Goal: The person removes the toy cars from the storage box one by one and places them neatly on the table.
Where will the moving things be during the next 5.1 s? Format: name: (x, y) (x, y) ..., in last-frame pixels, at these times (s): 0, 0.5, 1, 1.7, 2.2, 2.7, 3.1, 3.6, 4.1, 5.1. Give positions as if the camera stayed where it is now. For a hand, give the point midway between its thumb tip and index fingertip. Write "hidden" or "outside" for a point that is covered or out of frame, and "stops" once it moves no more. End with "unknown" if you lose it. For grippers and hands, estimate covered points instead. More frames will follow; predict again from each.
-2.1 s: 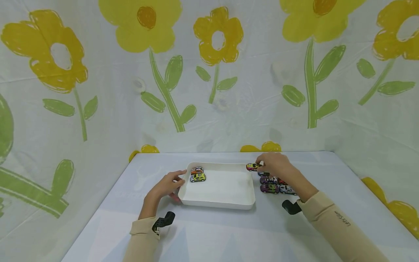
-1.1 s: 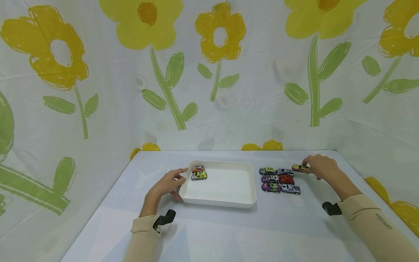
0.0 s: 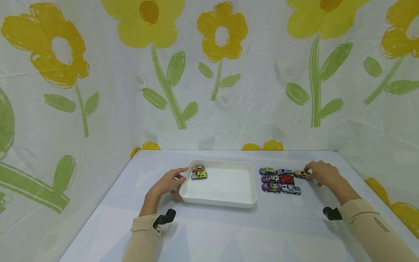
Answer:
lime-yellow toy car: (199, 175) (199, 175) (199, 175) (199, 175) (198, 175) (198, 176) (201, 177) (211, 178) (216, 178) (247, 168)
right hand: (308, 177) (285, 165) (240, 162) (203, 173) (197, 175) (197, 176) (200, 178) (211, 179) (216, 179) (249, 170)

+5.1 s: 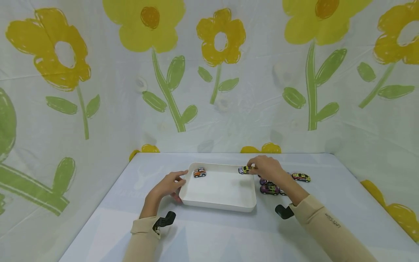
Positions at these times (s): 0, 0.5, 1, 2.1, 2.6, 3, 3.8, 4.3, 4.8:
lime-yellow toy car: (246, 170) (270, 169) (297, 177) (300, 184) stops
right hand: (247, 172) (273, 172) (299, 182) (302, 185) (268, 169) (227, 168) (197, 175) (198, 174) (201, 175)

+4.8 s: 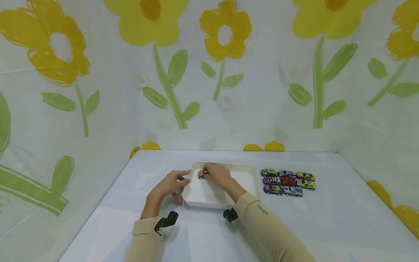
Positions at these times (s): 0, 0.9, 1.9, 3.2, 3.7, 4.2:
orange and white toy car: (204, 174) (207, 175) (242, 171) (313, 191) (309, 192) (309, 193)
right hand: (203, 174) (206, 175) (241, 173) (312, 192) (309, 194) (311, 181)

